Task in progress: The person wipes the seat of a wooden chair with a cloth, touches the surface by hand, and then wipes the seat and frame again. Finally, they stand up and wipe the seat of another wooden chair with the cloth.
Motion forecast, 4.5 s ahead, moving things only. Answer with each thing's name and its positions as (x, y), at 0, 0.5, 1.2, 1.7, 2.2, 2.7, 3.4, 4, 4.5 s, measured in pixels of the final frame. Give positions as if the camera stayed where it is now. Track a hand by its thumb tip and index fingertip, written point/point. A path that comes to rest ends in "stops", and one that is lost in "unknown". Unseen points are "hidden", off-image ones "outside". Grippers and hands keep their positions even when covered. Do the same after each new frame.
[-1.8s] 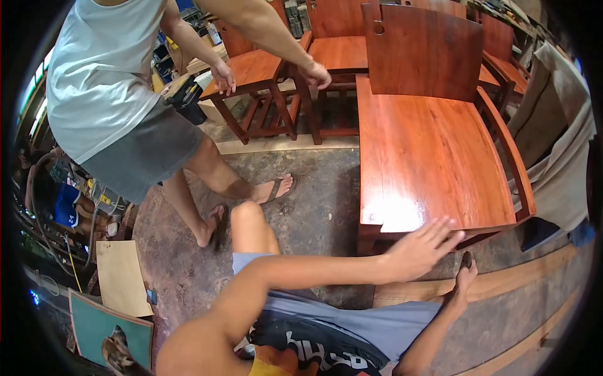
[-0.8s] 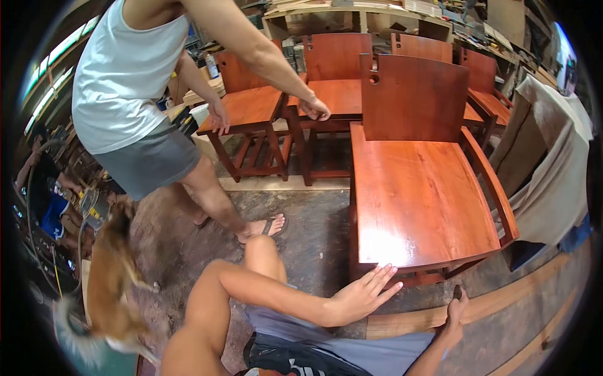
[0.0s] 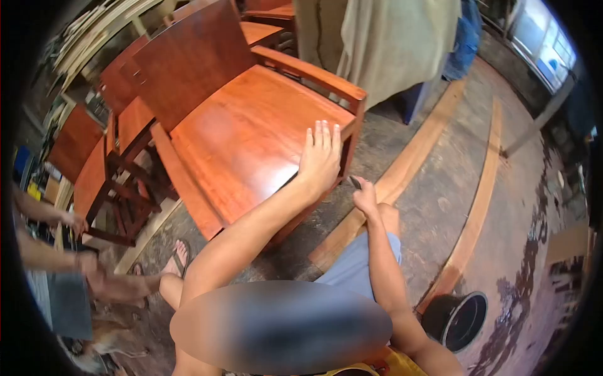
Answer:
white round perforated sanding disc: (355, 182) (359, 187) (387, 199) (372, 182) (364, 185) (383, 184) (368, 186) (353, 186) (358, 193)
left hand: (335, 157)/(334, 125) (203, 171)/(188, 139) (153, 147)/(139, 128) (132, 106)/(120, 89) (278, 38)/(273, 17) (125, 103)/(127, 98) (150, 150)/(137, 135) (150, 149)/(136, 133) (151, 150)/(142, 135)
right hand: (359, 191)/(354, 175) (361, 194)/(350, 181) (388, 211)/(383, 188) (375, 195)/(371, 172) (367, 195)/(363, 173) (382, 188)/(386, 172) (364, 193)/(369, 174) (348, 194)/(359, 174) (354, 203)/(365, 183)

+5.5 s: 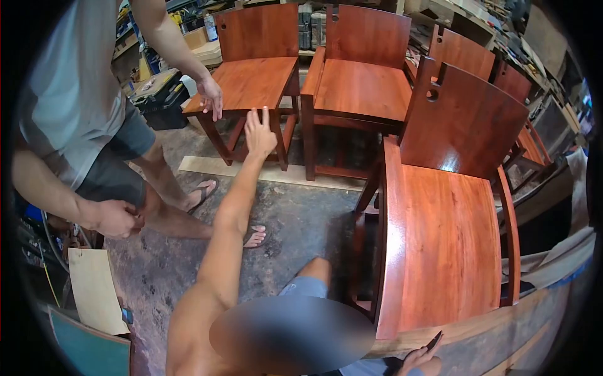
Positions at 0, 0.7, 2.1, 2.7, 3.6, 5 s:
white round perforated sanding disc: (434, 341) (452, 329) (439, 337) (450, 334) (460, 329) (491, 323)
left hand: (264, 133)/(260, 110) (416, 359)/(453, 343) (391, 332)/(410, 323) (347, 279)/(356, 264) (369, 256)/(377, 240) (449, 341)/(480, 331)
right hand: (428, 345)/(443, 336) (427, 330)/(443, 318) (402, 335)/(423, 323) (425, 333)/(442, 321) (440, 330)/(455, 319) (479, 323)/(495, 311)

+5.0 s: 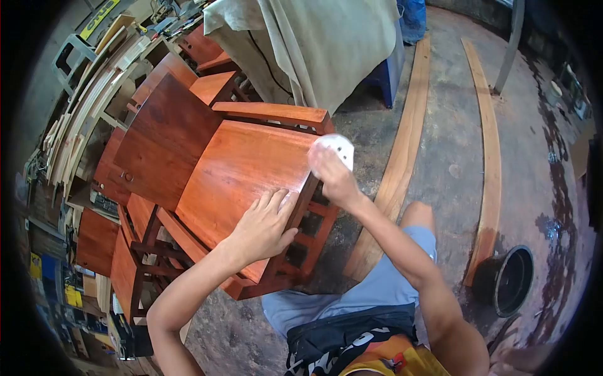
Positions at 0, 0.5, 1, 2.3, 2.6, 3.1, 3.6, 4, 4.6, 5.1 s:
white round perforated sanding disc: (334, 153) (338, 150) (333, 155) (304, 214) (303, 212) (356, 193) (364, 201) stops
left hand: (291, 231)/(293, 192) (282, 237)/(285, 198) (292, 195)/(300, 171) (266, 283)/(272, 262) (248, 248)/(251, 230) (300, 169)/(296, 145) (300, 139)/(302, 130) (283, 133)/(280, 129) (280, 132)/(278, 128) (286, 132)/(286, 129)
right hand: (326, 170)/(313, 151) (327, 168)/(317, 145) (321, 172)/(314, 147) (299, 226)/(284, 210) (301, 233)/(284, 217) (350, 211)/(340, 187) (358, 218)/(349, 192) stops

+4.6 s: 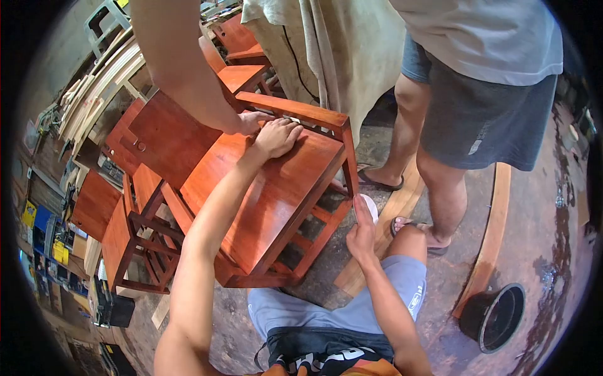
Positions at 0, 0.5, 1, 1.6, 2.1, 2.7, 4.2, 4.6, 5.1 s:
white round perforated sanding disc: (368, 210) (368, 211) (365, 211) (362, 212) (363, 200) (350, 167) (284, 250) (282, 246) (273, 259)
left hand: (299, 130)/(298, 127) (305, 131)/(305, 129) (304, 127)/(299, 132) (304, 131)/(301, 127) (309, 146)/(311, 137) (265, 218)/(268, 193) (190, 224)/(186, 210) (191, 230)/(186, 214) (192, 232)/(187, 216)
right hand: (361, 226)/(357, 196) (361, 226)/(357, 197) (360, 227)/(355, 200) (357, 227)/(351, 200) (356, 215)/(349, 191) (340, 177)/(333, 153) (264, 277)/(255, 259) (262, 272)/(252, 258) (259, 277)/(249, 264)

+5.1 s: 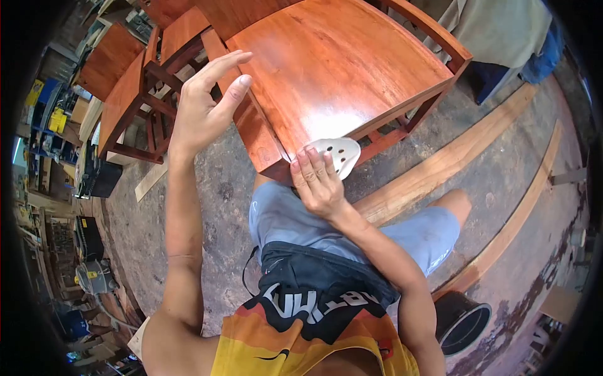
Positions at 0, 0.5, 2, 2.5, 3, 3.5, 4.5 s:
white round perforated sanding disc: (332, 158) (381, 130) (450, 94) (449, 100) (443, 101) (400, 122) (443, 134)
left hand: (246, 80)/(246, 57) (239, 94)/(243, 72) (244, 127)/(240, 79) (260, 125)/(261, 77) (282, 135)/(290, 93) (288, 109)/(307, 83) (307, 170)/(291, 153)
right hand: (302, 174)/(298, 153) (343, 148)/(345, 124) (439, 105)/(448, 77) (436, 105)/(444, 77) (422, 109)/(428, 83) (368, 137)/(374, 112) (420, 139)/(429, 111)

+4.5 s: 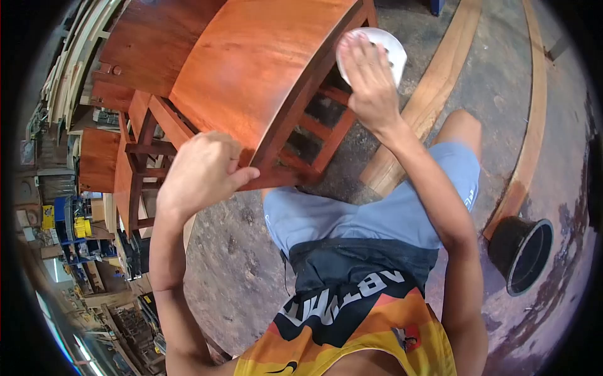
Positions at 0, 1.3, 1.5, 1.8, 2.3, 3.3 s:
white round perforated sanding disc: (376, 58) (451, 87) (438, 143) (417, 243) (362, 19) (361, 16)
left hand: (246, 172)/(220, 165) (356, 3)/outside (342, 19)/outside (355, 10)/outside (243, 42)/(257, 17) (121, 244)/(126, 236)
right hand: (357, 78)/(341, 46) (432, 102)/(435, 64) (411, 157)/(423, 114) (381, 248)/(405, 204) (337, 20)/(362, 4) (340, 15)/(364, 3)

